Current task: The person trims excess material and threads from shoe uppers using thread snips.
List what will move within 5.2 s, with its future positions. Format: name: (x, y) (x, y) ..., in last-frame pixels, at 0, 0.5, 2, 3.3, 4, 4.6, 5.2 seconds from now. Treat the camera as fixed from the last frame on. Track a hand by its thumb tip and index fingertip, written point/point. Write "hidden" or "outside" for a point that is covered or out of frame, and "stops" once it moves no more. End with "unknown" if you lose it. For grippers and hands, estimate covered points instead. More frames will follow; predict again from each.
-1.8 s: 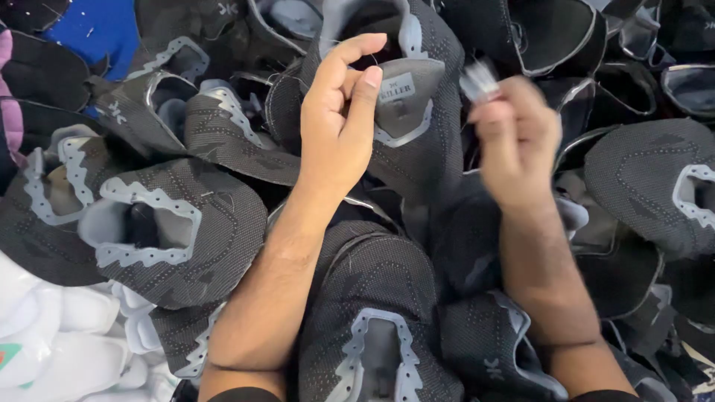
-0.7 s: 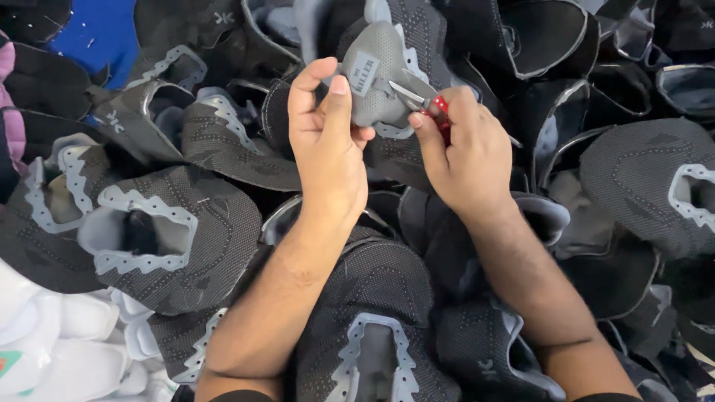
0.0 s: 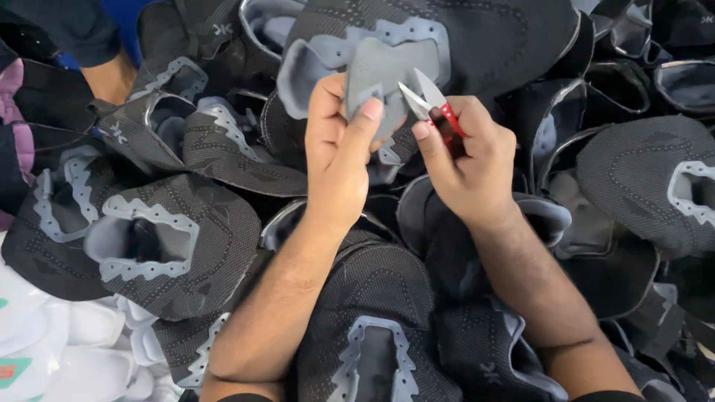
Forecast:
red-handled thread snips: (438, 112) (415, 124) (420, 134) (492, 102) (539, 111) (583, 120) (589, 125)
black shoe upper with grey labelled tongue: (419, 50) (414, 57) (415, 67) (417, 75) (410, 123) (452, 153) (446, 146)
left hand: (368, 106)/(367, 92) (334, 96)/(358, 81) (342, 98)/(353, 88) (338, 98)/(359, 86) (403, 151)/(394, 144) (430, 177)/(412, 119) (426, 150)/(426, 96)
right hand: (422, 121)/(436, 115) (403, 142)/(419, 140) (415, 151)/(425, 150) (499, 121)/(476, 125) (582, 84)/(558, 62) (541, 94)/(543, 98) (553, 96)/(561, 98)

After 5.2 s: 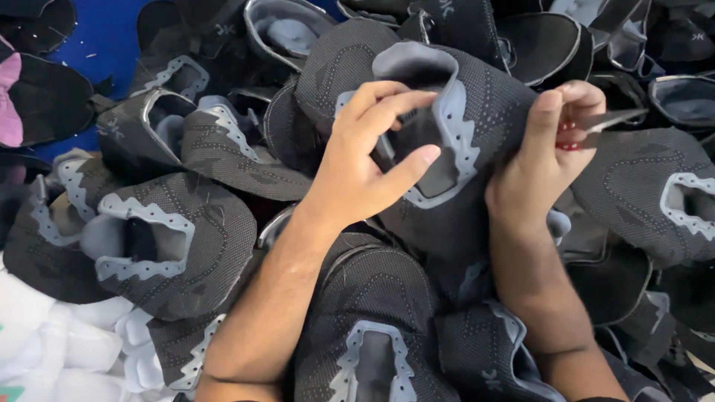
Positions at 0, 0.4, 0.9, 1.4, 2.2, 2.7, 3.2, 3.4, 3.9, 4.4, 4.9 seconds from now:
red-handled thread snips: (587, 126) (608, 117) (558, 111) (566, 122) (489, 149) (435, 126) (438, 139) (444, 137) (438, 130) (447, 135) (466, 108)
black shoe upper with grey labelled tongue: (447, 145) (456, 106) (430, 106) (401, 113) (395, 109) (389, 121) (405, 121) (406, 128) (397, 121) (364, 89) (372, 90)
left hand: (428, 148)/(428, 96) (364, 103)/(386, 69) (348, 86)/(361, 61) (376, 92)/(357, 59) (363, 89)/(344, 44) (324, 74)/(324, 43) (356, 92)/(365, 52) (356, 90)/(364, 52) (325, 79)/(329, 40) (337, 94)/(299, 60) (361, 103)/(324, 72)
right hand: (551, 98)/(559, 100) (589, 89)/(567, 96) (539, 81)/(528, 83) (534, 93)/(522, 94) (458, 124)/(460, 139) (429, 133)/(432, 120) (414, 151)/(440, 133) (428, 143)/(440, 139) (416, 143)/(439, 133) (425, 143)/(444, 128) (447, 128)/(456, 135)

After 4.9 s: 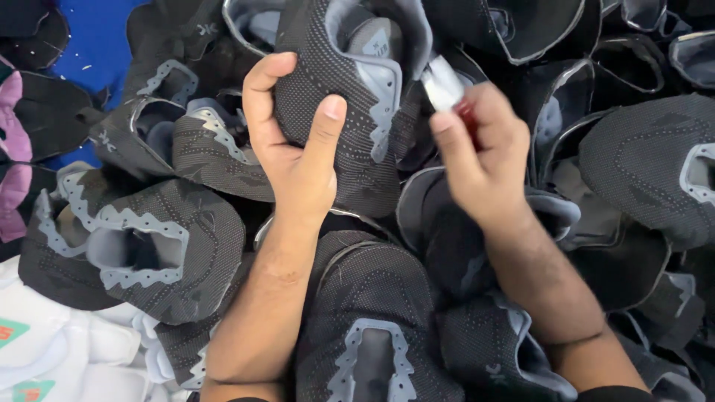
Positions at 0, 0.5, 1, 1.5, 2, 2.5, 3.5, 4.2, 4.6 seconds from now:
red-handled thread snips: (454, 98) (434, 123) (438, 94) (503, 111) (490, 104) (479, 98) (474, 127) (523, 140) (516, 122)
black shoe upper with grey labelled tongue: (349, 89) (340, 87) (355, 87) (387, 91) (398, 94) (334, 110) (317, 104) (332, 113) (306, 108)
left hand: (337, 103)/(296, 75) (311, 99)/(276, 75) (337, 111)/(302, 91) (396, 157)/(422, 160) (286, 119)/(347, 86) (214, 113)/(320, 83) (180, 112)/(261, 82) (200, 95)/(301, 78) (187, 90)/(274, 66)
right hand: (434, 121)/(446, 127) (413, 131)/(432, 124) (439, 119)/(441, 139) (442, 117)/(456, 79) (469, 108)/(469, 88) (430, 124)/(450, 89) (526, 129)/(472, 146) (532, 161)/(502, 143) (536, 150)/(498, 136)

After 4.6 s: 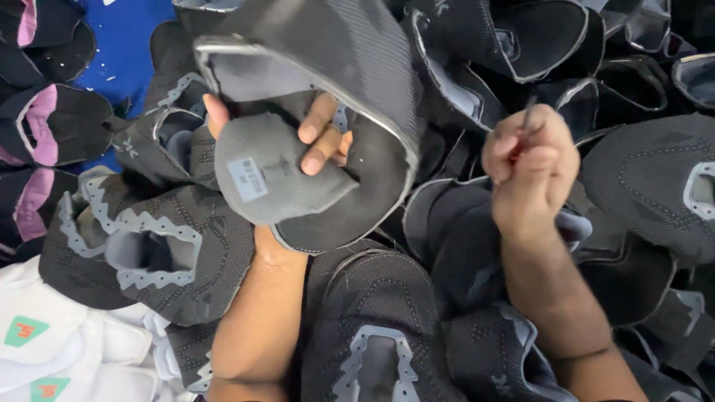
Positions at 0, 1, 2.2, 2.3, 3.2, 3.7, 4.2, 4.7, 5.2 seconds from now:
red-handled thread snips: (523, 134) (468, 139) (464, 158) (477, 163) (455, 169) (495, 141) (619, 101) (429, 156) (428, 145)
black shoe upper with grey labelled tongue: (318, 117) (302, 121) (320, 119) (324, 122) (342, 124) (356, 123) (382, 117) (365, 110) (346, 107)
left hand: (207, 98)/(290, 77) (200, 101)/(268, 75) (216, 94)/(298, 78) (223, 93)/(305, 81) (231, 101)/(311, 81) (240, 124)/(335, 108) (280, 109)/(352, 75) (341, 103)/(310, 64) (342, 102)/(311, 70)
right hand: (542, 161)/(505, 147) (477, 154)/(470, 151) (453, 184)/(460, 163) (466, 189)/(460, 163) (448, 186)/(451, 177) (438, 137)/(487, 98) (593, 95)/(558, 109) (412, 170)/(426, 150) (406, 153)/(435, 146)

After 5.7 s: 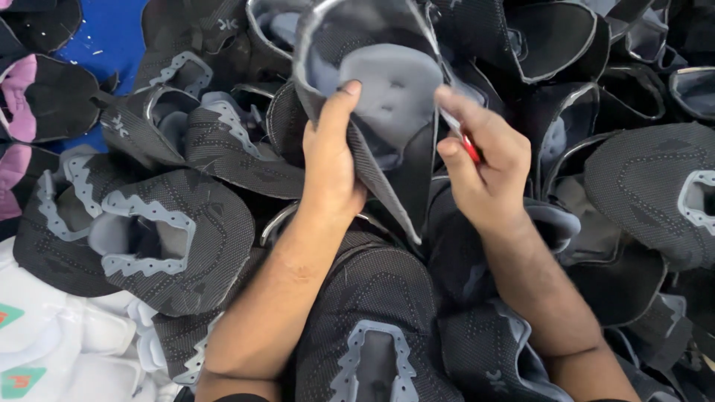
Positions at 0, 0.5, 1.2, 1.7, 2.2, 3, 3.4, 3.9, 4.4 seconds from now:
red-handled thread snips: (460, 136) (436, 118) (445, 115) (451, 110) (431, 124) (501, 99) (496, 108) (421, 138) (446, 128)
black shoe upper with grey labelled tongue: (378, 106) (385, 93) (372, 89) (384, 94) (387, 98) (386, 99) (382, 94) (348, 73) (340, 73)
left hand: (344, 87)/(368, 78) (362, 99)/(362, 79) (351, 95)/(352, 75) (366, 99)/(367, 76) (371, 104)/(374, 86) (341, 127)/(383, 83) (366, 96)/(359, 68) (319, 85)/(321, 60) (316, 89)/(324, 65)
right hand: (438, 134)/(449, 101) (418, 134)/(449, 125) (424, 128)/(454, 117) (449, 125)/(453, 139) (413, 139)/(444, 131) (493, 116)/(493, 104) (483, 122)/(471, 113) (404, 157)/(431, 141) (428, 141)/(451, 143)

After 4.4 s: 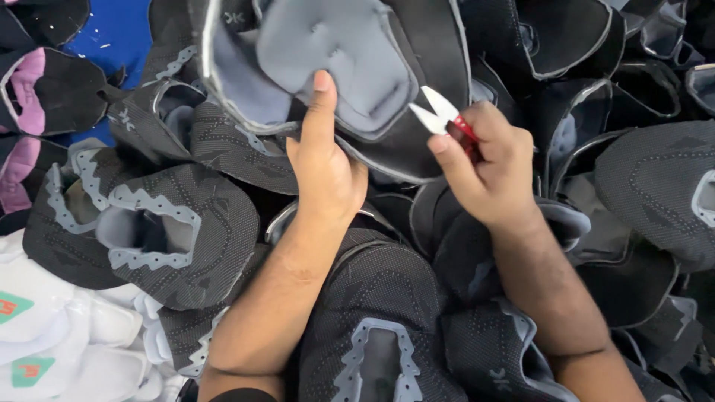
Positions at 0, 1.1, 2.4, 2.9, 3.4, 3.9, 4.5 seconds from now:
red-handled thread snips: (452, 124) (605, 94) (603, 95) (548, 110) (530, 112) (549, 115) (597, 119)
black shoe upper with grey labelled tongue: (346, 67) (453, 132) (471, 159) (418, 69) (413, 86) (424, 84) (447, 298)
left hand: (322, 83)/(330, 59) (435, 136)/(432, 100) (401, 130)/(403, 103) (352, 85)/(387, 63) (282, 112)/(404, 53) (314, 101)/(390, 52) (462, 234)/(491, 218)
right hand: (435, 138)/(457, 140) (597, 87)/(538, 60) (573, 93)/(527, 68) (501, 97)/(514, 110) (494, 104)/(501, 134) (508, 102)/(521, 120) (659, 92)/(590, 108)

